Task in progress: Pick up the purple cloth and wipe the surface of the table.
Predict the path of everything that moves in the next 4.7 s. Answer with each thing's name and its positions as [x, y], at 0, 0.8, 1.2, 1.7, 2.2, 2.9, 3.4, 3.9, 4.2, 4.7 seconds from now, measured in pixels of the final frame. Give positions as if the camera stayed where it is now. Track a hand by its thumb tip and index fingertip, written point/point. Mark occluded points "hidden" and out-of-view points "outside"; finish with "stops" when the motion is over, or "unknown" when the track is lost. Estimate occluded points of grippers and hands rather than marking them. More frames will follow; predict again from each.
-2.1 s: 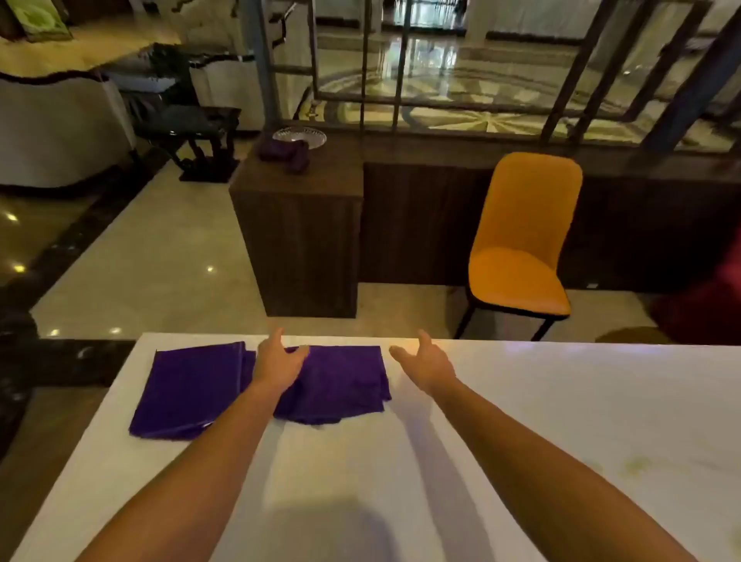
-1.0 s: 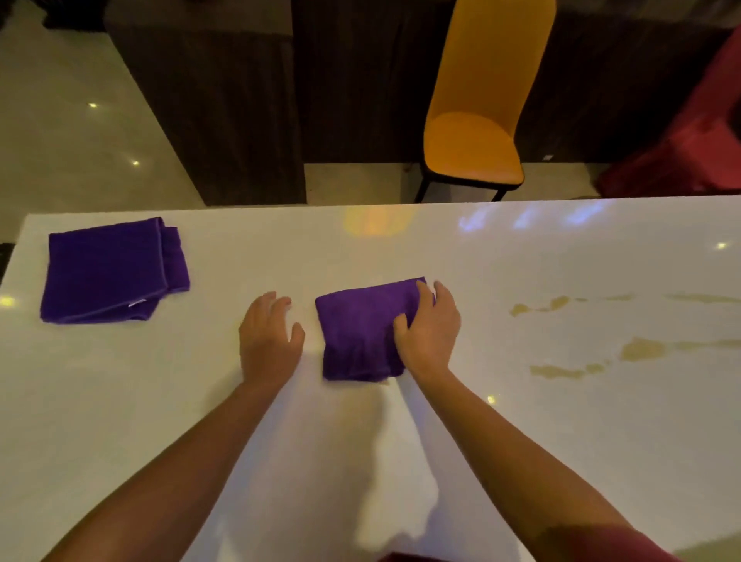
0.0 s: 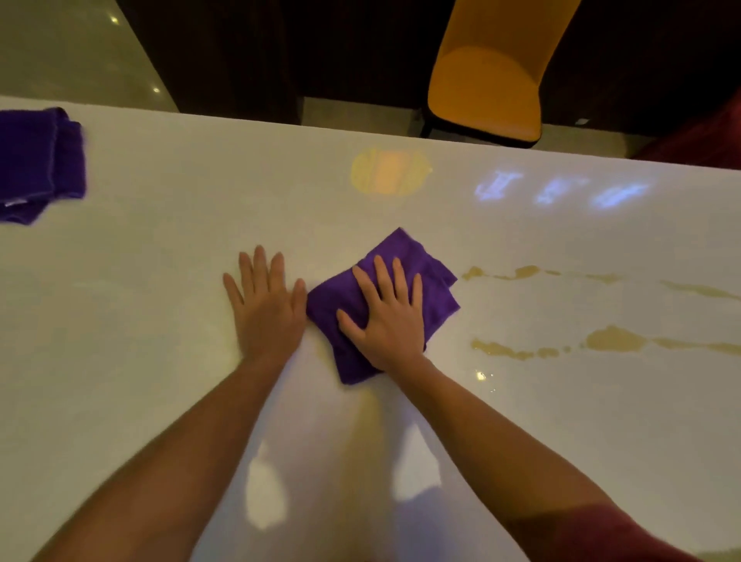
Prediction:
purple cloth: [382, 304] [424, 262] [513, 277] [603, 283] [530, 252] [633, 245] [681, 278] [714, 286] outside outside
left hand: [295, 280]/[271, 256] [377, 275]/[364, 249] [412, 273]/[387, 249] [420, 270]/[394, 247] [422, 267]/[400, 246] [544, 243]/[515, 225] [548, 245]/[521, 225] [589, 244]/[564, 233] [725, 272]/[700, 246] [736, 274]/[702, 249]
right hand: [340, 312]/[360, 271] [391, 266]/[407, 233] [477, 276]/[497, 242] [575, 274]/[589, 250] [504, 259]/[510, 226] [612, 246]/[616, 218] [647, 266]/[666, 241] [696, 290]/[697, 260] outside outside

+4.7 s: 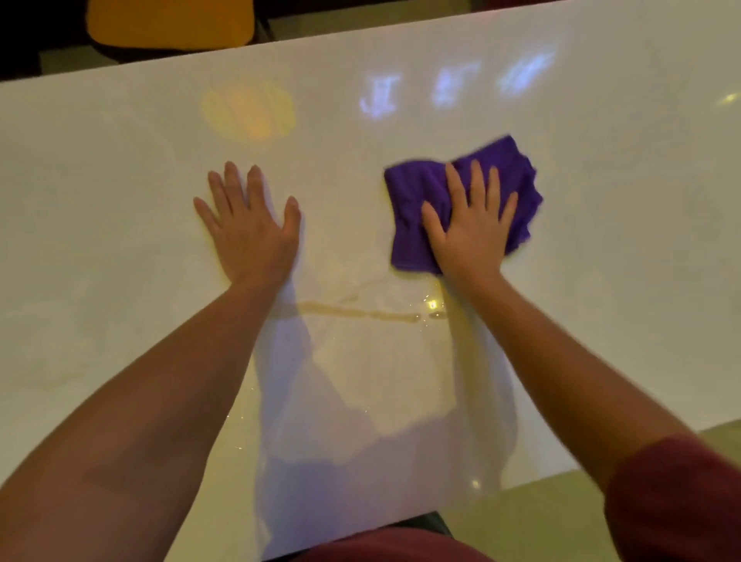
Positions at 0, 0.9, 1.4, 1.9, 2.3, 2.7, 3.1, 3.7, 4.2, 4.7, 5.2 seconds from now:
purple cloth: [461, 209] [449, 306] [263, 282] [252, 323] [78, 307] [55, 339] outside outside outside outside [19, 492]
left hand: [286, 202]/[248, 174] [275, 201]/[246, 166] [12, 463]/outside [4, 474]/outside [3, 473]/outside outside outside outside outside outside outside
right hand: [429, 205]/[454, 171] [411, 308]/[438, 267] [213, 303]/[234, 247] [227, 359]/[231, 299] [33, 351]/[39, 287] [22, 372]/[31, 310] outside outside outside outside outside

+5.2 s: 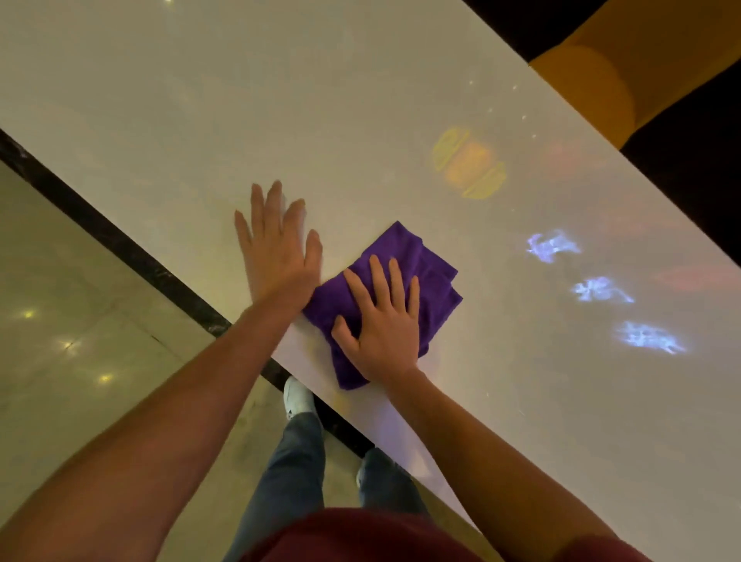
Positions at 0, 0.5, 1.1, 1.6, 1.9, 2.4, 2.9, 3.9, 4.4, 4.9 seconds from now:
purple cloth: [382, 304] [435, 355] [494, 366] [593, 474] [625, 457] outside outside [477, 369] [398, 276] [385, 222]
left hand: [306, 231]/[293, 205] [322, 270]/[304, 239] [418, 304]/[393, 275] [435, 331]/[425, 298] [552, 400]/[547, 368] [600, 422]/[582, 383] [600, 423]/[584, 385] [326, 300]/[291, 270] [339, 298]/[294, 269] [273, 278]/[240, 241]
right hand: [337, 312]/[352, 270] [392, 365]/[402, 321] [445, 373]/[454, 332] [544, 480]/[547, 434] [578, 450]/[589, 411] [699, 530]/[717, 497] outside [431, 375]/[448, 334] [356, 288]/[370, 248] [352, 223]/[355, 198]

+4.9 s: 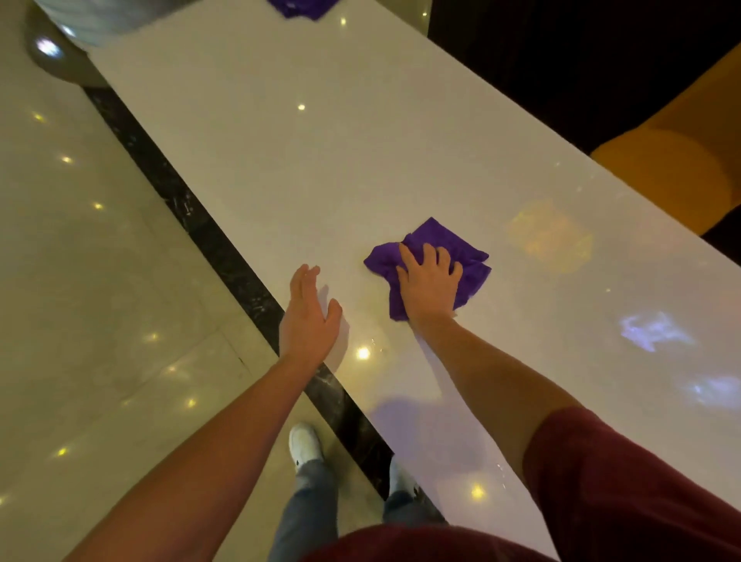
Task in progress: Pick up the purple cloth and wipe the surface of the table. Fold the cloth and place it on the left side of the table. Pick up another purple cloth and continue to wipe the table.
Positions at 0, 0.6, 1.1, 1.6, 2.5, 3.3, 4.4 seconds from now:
purple cloth: [428, 267] [283, 170] [256, 74] [287, 23] [358, 29] stops
purple cloth with white tag: [303, 7] [303, 7] [303, 7] [303, 7] [303, 7] [308, 4] [330, 124]
left hand: [334, 298]/[316, 269] [268, 121]/[285, 140] outside outside [337, 7]/outside outside [306, 68]/[317, 64]
right hand: [402, 266]/[408, 248] [266, 130]/[299, 104] [297, 72]/[283, 87] [306, 12]/[336, 23] [380, 24]/[408, 17] outside [336, 109]/[350, 97]

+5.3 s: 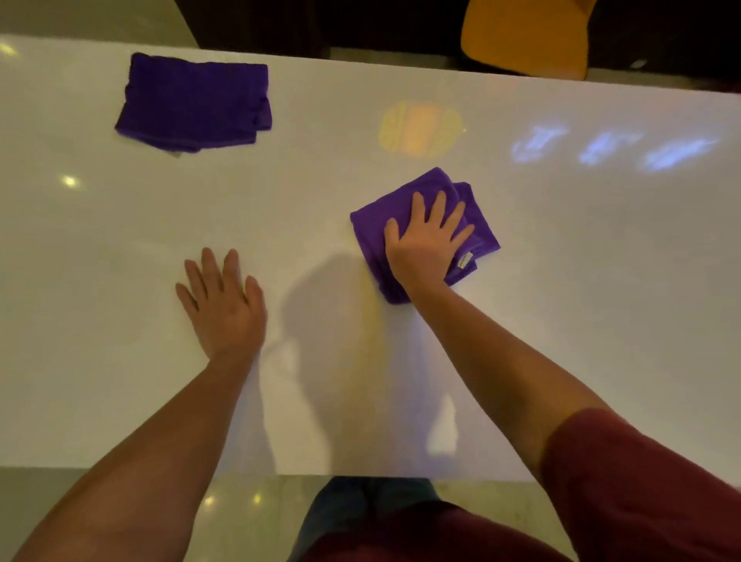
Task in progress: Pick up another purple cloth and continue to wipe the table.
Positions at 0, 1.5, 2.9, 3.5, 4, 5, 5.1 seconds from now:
purple cloth with white tag: [423, 234] [418, 319] [495, 234] [603, 341] [646, 178] [684, 173] [690, 193]
left hand: [248, 284]/[228, 258] [245, 284]/[219, 266] [370, 260]/[344, 236] [517, 242]/[498, 218] [554, 233]/[530, 208] [558, 233]/[532, 208] [560, 234]/[536, 208]
right hand: [394, 222]/[421, 200] [392, 335]/[388, 292] [477, 231]/[486, 203] [596, 341]/[592, 306] [642, 168]/[649, 145] [683, 166]/[685, 144] [693, 187]/[692, 162]

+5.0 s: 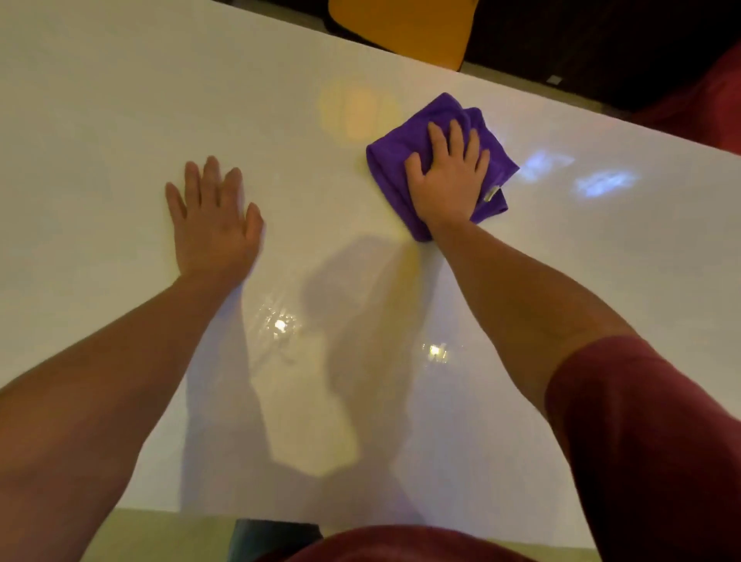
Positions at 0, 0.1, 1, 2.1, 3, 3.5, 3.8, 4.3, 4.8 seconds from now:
purple cloth with white tag: [441, 167] [445, 192] [630, 218] [646, 383] [221, 404] [92, 331] [13, 267] [297, 250] [256, 459]
left hand: [249, 208]/[227, 173] [248, 209]/[225, 173] [453, 239]/[424, 206] [455, 242]/[431, 210] outside outside outside outside [24, 396]/outside
right hand: [416, 153]/[435, 131] [419, 179]/[436, 152] [613, 208]/[625, 187] [625, 369]/[645, 344] [180, 417]/[190, 360] [37, 352]/[44, 298] outside [257, 250]/[298, 213] [235, 454]/[230, 411]

